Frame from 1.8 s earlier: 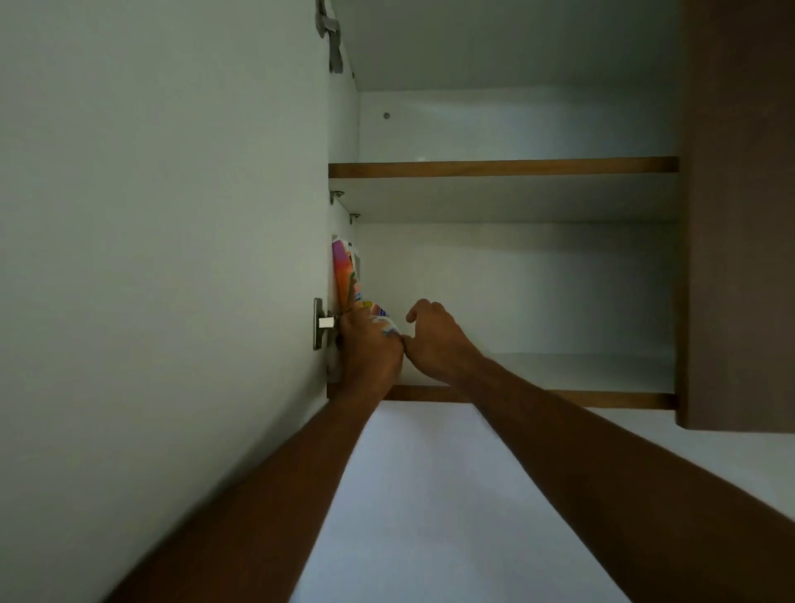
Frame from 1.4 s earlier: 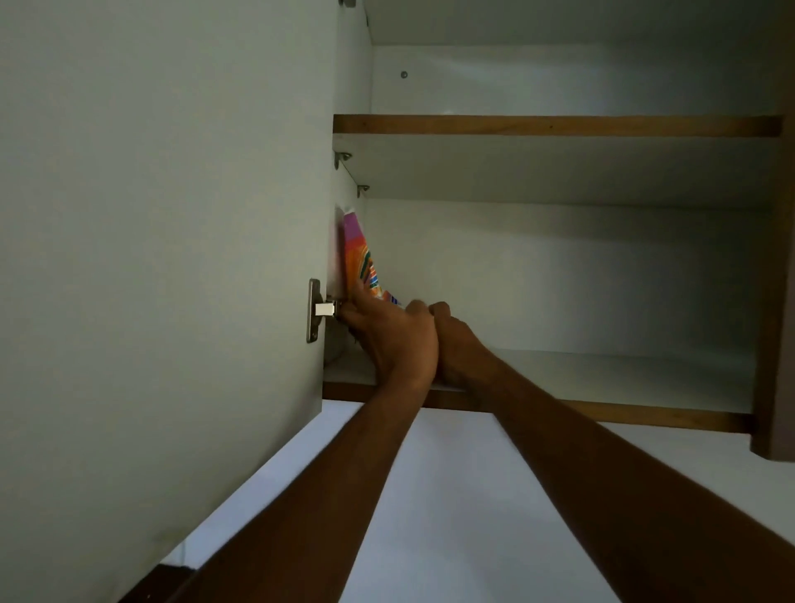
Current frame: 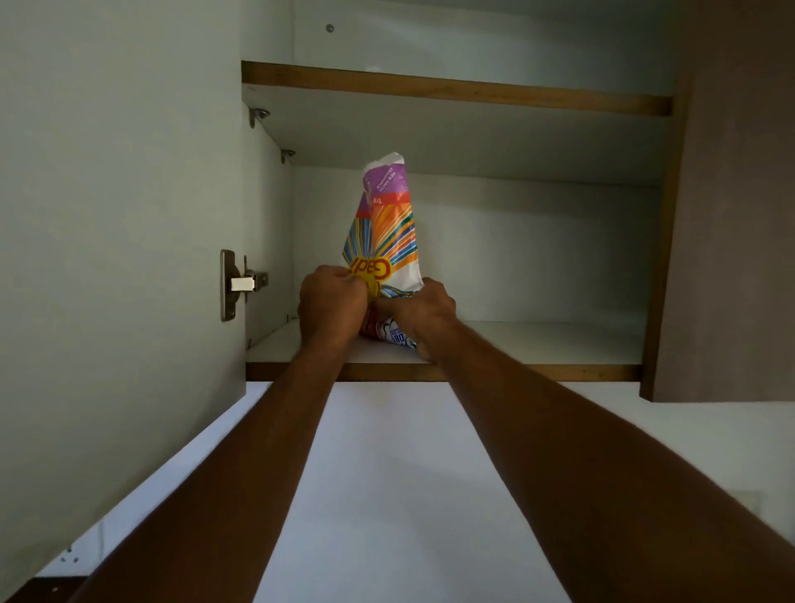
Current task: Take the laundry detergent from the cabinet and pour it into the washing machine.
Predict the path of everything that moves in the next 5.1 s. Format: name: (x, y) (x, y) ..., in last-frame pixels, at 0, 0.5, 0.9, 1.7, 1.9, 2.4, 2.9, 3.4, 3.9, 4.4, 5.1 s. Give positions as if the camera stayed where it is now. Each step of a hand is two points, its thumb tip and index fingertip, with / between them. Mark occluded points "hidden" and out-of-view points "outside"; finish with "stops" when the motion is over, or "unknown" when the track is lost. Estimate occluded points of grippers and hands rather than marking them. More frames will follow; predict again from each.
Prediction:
colorful Ghadi detergent bag: (383, 255) (437, 248) outside hidden hidden hidden hidden hidden hidden hidden hidden
left hand: (351, 278)/(352, 276) (407, 277)/(404, 280) outside/(747, 321) unknown
right hand: (362, 295)/(397, 289) (455, 320)/(452, 311) outside unknown

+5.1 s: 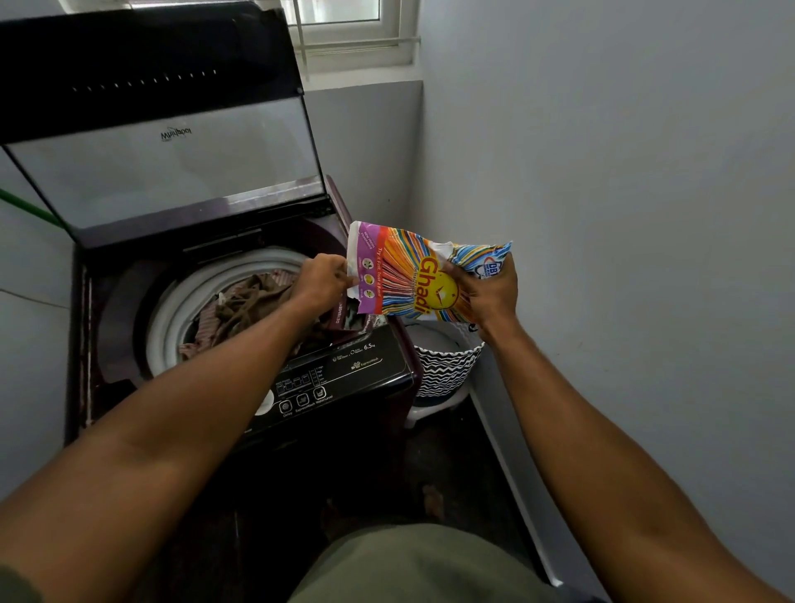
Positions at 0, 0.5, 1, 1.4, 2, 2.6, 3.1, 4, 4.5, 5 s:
colorful Ghadi detergent bag: (420, 275) (415, 275) (413, 270) (412, 268) (409, 270) (406, 264) (404, 260) (409, 258) (410, 259) (431, 266)
left hand: (357, 278)/(349, 279) (357, 282)/(352, 280) (355, 277)/(351, 268) (353, 278)/(349, 262) (351, 280)/(350, 274) (350, 274)/(351, 267) (349, 269)/(353, 260) (357, 271)/(358, 261) (353, 274)/(353, 268) (364, 269)/(358, 255)
right hand: (443, 264)/(475, 260) (442, 263)/(477, 258) (438, 256)/(474, 255) (438, 254)/(474, 252) (434, 254)/(472, 250) (431, 249)/(468, 245) (427, 248)/(467, 247) (434, 242)/(472, 241) (435, 242)/(472, 240) (457, 251)/(486, 253)

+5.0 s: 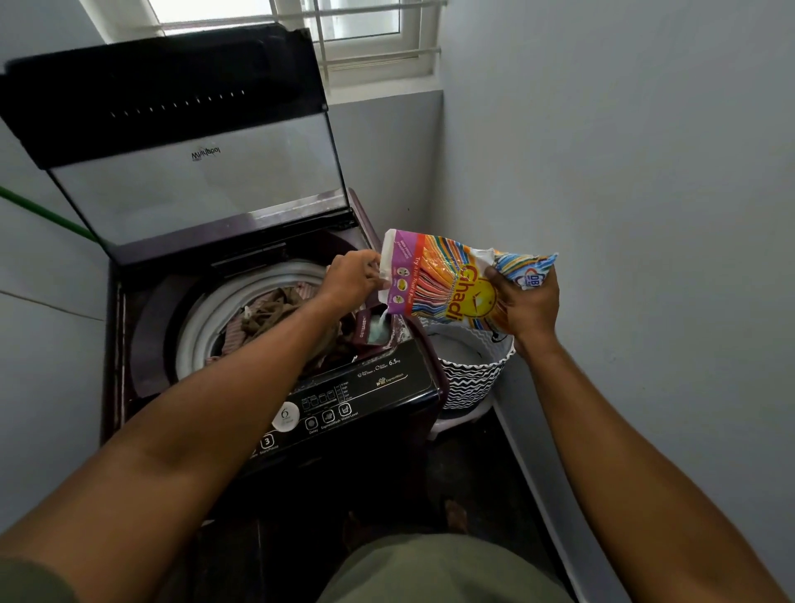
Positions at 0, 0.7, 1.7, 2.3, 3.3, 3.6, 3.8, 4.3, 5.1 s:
colorful Ghadi detergent bag: (457, 281) (435, 257) (396, 256) (399, 256) (415, 259) (412, 256) (410, 256) (384, 203) hidden
left hand: (389, 284)/(383, 270) (406, 198)/(403, 181) (408, 192)/(411, 169) (403, 193)/(396, 183) (388, 252)/(386, 240) (382, 237)/(377, 234) (376, 235)/(372, 236) (343, 187)/(341, 193) unknown
right hand: (485, 266)/(515, 268) (467, 269)/(459, 283) (398, 283)/(427, 257) (385, 267)/(414, 232) (431, 225)/(459, 241) (414, 298)/(430, 264) (413, 320)/(418, 276) (386, 278)/(389, 243) outside

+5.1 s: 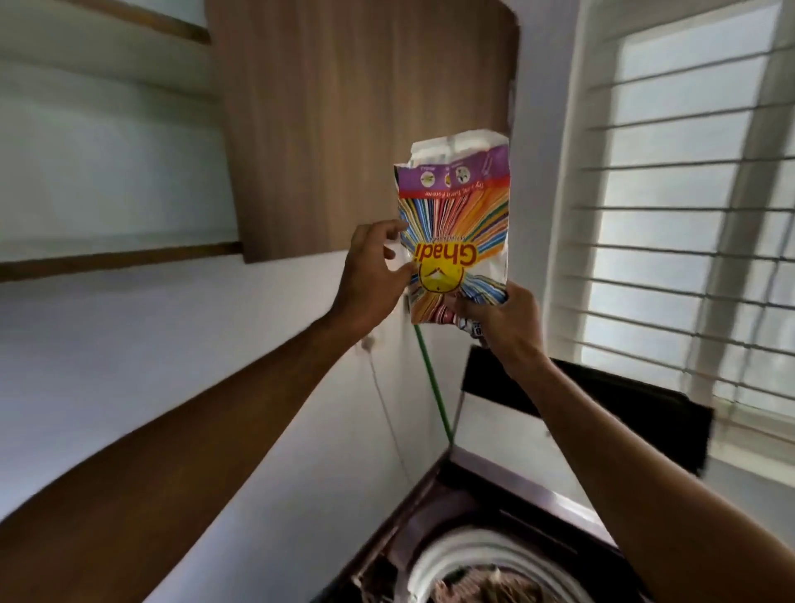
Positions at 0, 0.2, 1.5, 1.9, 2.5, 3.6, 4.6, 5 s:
colorful Ghadi detergent bag: (453, 233) (378, 151) outside outside outside outside outside hidden
left hand: (420, 268)/(405, 228) (339, 223)/(333, 190) outside outside outside outside/(15, 193) unknown
right hand: (448, 302)/(465, 296) (364, 228)/(384, 229) outside outside outside (61, 201)/(63, 210) unknown

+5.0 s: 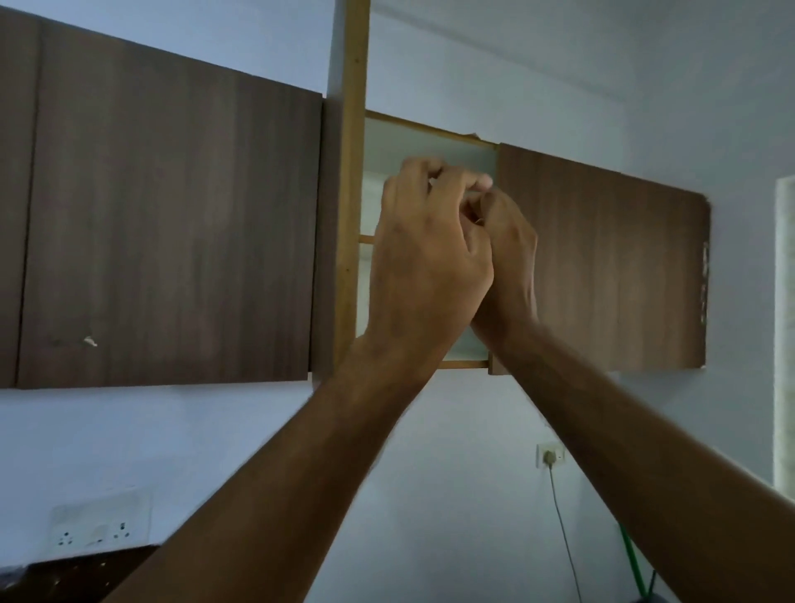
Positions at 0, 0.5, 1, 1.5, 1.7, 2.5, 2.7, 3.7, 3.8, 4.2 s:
brown wooden cabinet door with white inside: (340, 193) (322, 210) (371, 212) (420, 235) (418, 232) (396, 245) (387, 246) (390, 269) (613, 359) (613, 359)
left hand: (471, 208)/(475, 180) (349, 206)/(337, 153) (420, 244)/(417, 186) (555, 286)/(558, 241) (555, 301)/(555, 261) (510, 308)/(521, 282) (500, 311)/(512, 281) (494, 311)/(498, 289) (497, 312)/(502, 298) (544, 334)/(550, 334)
right hand: (458, 207)/(451, 216) (338, 201)/(371, 187) (444, 226)/(426, 224) (553, 284)/(537, 295) (553, 306)/(540, 309) (514, 315)/(518, 312) (506, 313)/(510, 313) (498, 324)/(504, 319) (510, 325)/(513, 329) (570, 340)/(586, 362)

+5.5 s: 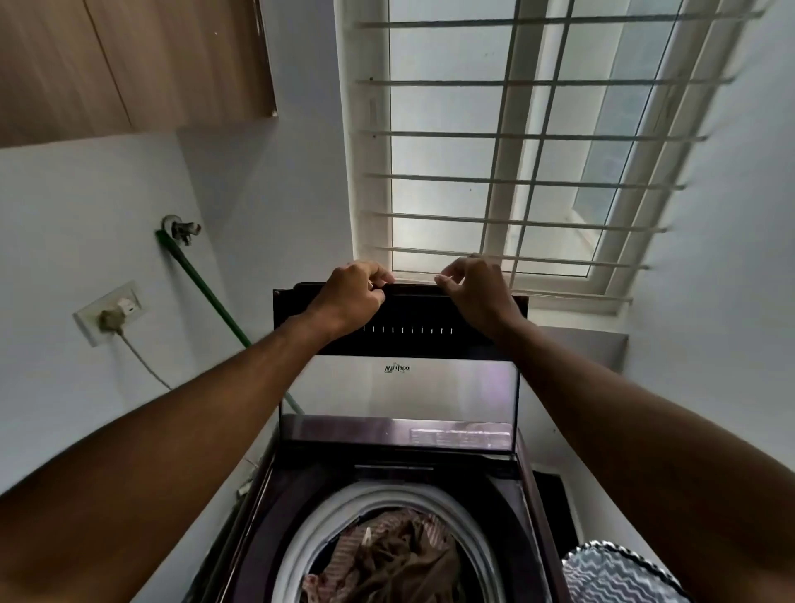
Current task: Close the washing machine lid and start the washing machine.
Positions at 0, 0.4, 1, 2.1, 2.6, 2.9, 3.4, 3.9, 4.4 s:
black and glass washing machine lid: (399, 366) (399, 362) (400, 368) (399, 448) (391, 502) (394, 529) (396, 537) stops
left hand: (374, 291)/(391, 281) (383, 297)/(395, 273) (389, 296)/(393, 279) (383, 487)/(349, 474) outside/(338, 589) outside/(351, 600) outside outside outside
right hand: (439, 277)/(442, 280) (419, 297)/(430, 277) (397, 296)/(413, 282) (389, 478)/(415, 458) outside/(428, 600) outside outside outside outside

